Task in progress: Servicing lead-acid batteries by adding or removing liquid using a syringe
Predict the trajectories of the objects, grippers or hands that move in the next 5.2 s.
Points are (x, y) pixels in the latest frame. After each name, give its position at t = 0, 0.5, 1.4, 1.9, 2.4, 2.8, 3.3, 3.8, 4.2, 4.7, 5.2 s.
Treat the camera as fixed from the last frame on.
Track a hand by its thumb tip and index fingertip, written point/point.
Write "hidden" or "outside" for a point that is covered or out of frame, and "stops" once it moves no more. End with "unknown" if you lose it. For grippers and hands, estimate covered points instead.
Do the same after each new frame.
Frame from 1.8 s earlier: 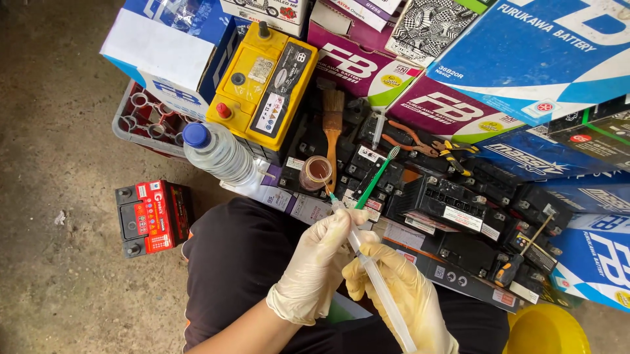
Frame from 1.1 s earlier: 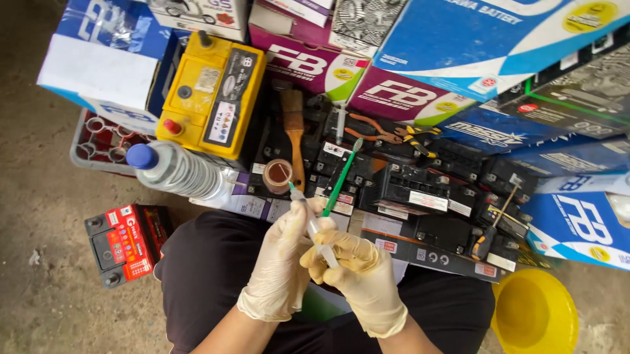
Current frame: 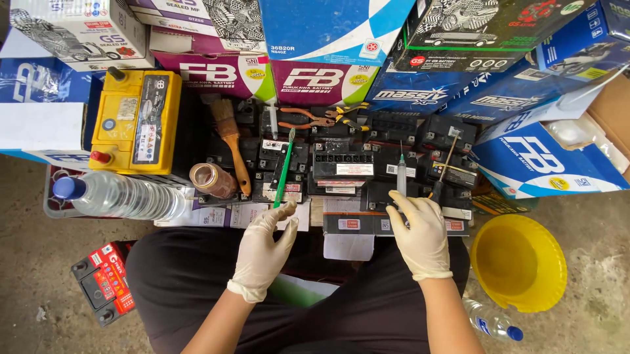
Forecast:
left hand: (294, 223)/(293, 206) (270, 188)/(273, 176) (266, 140)/(272, 137) (259, 156)/(262, 137) (265, 146)/(266, 132) (315, 162)/(307, 135) (328, 177)/(326, 161) (316, 171)/(311, 149) (294, 174)/(293, 155) (285, 186)/(282, 168) (276, 169)/(275, 153)
right hand: (392, 209)/(391, 193) (377, 204)/(382, 190) (393, 183)/(394, 169) (387, 186)/(386, 171) (390, 195)/(389, 181) (374, 184)/(381, 172) (334, 179)/(335, 171) (322, 166)/(319, 165) (318, 151)/(318, 149) stops

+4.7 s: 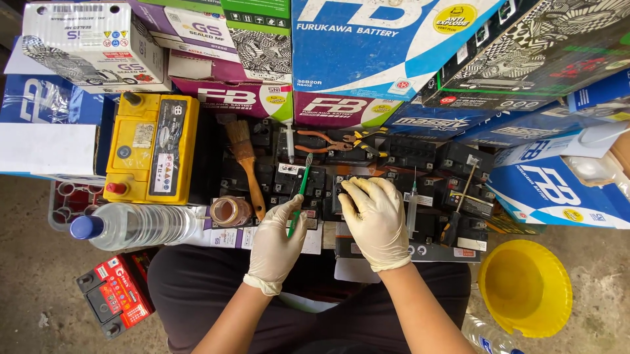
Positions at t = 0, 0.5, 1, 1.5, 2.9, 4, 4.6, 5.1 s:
left hand: (303, 217)/(301, 199) (295, 198)/(295, 183) (289, 173)/(290, 161) stops

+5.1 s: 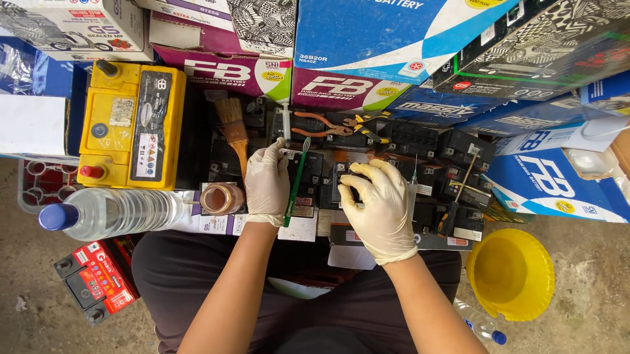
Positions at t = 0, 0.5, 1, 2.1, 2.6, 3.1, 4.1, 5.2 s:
left hand: (281, 161)/(282, 144) (283, 161)/(281, 141) (339, 198)/(331, 168) (336, 210)/(333, 188) (330, 205)/(335, 185) (286, 156)/(287, 143) (286, 154)/(285, 151) (362, 187)/(362, 181)
right hand: (343, 182)/(344, 182) (345, 188)/(341, 182) (359, 205)/(362, 196) (364, 189)/(364, 183) (356, 181)/(358, 178) (361, 183)/(355, 180) (386, 194)/(382, 179) (383, 200)/(382, 183)

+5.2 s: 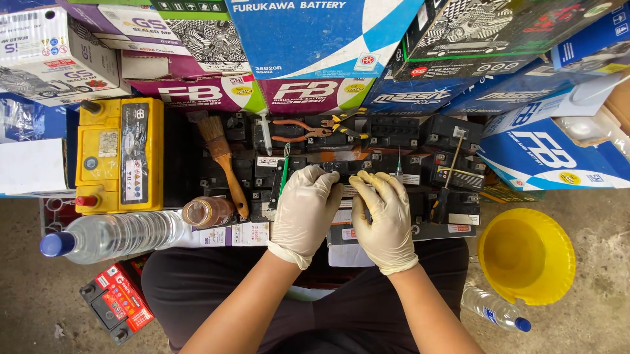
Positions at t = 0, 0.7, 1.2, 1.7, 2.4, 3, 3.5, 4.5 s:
left hand: (336, 185)/(335, 180) (336, 184)/(336, 174) (332, 185)/(333, 171) (305, 187)/(311, 174) (276, 178)/(273, 169) (273, 171)/(270, 171) (313, 193)/(319, 195) (284, 183)/(280, 172)
right hand: (358, 195)/(352, 179) (354, 194)/(348, 180) (354, 194)/(348, 180) (349, 201)/(331, 180) (353, 200)/(340, 183) (365, 203)/(362, 176) (343, 205)/(348, 200) (357, 180)/(358, 177)

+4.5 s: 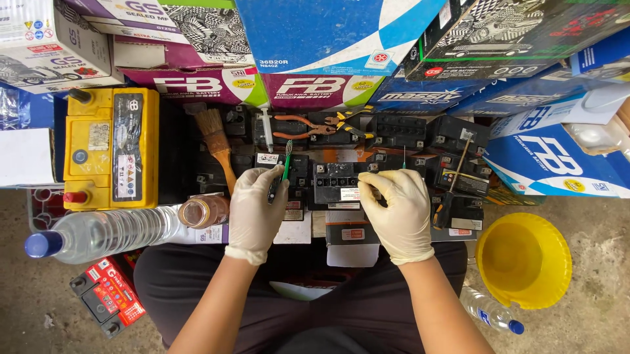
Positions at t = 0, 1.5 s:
left hand: (285, 183)/(281, 170) (289, 169)/(287, 166)

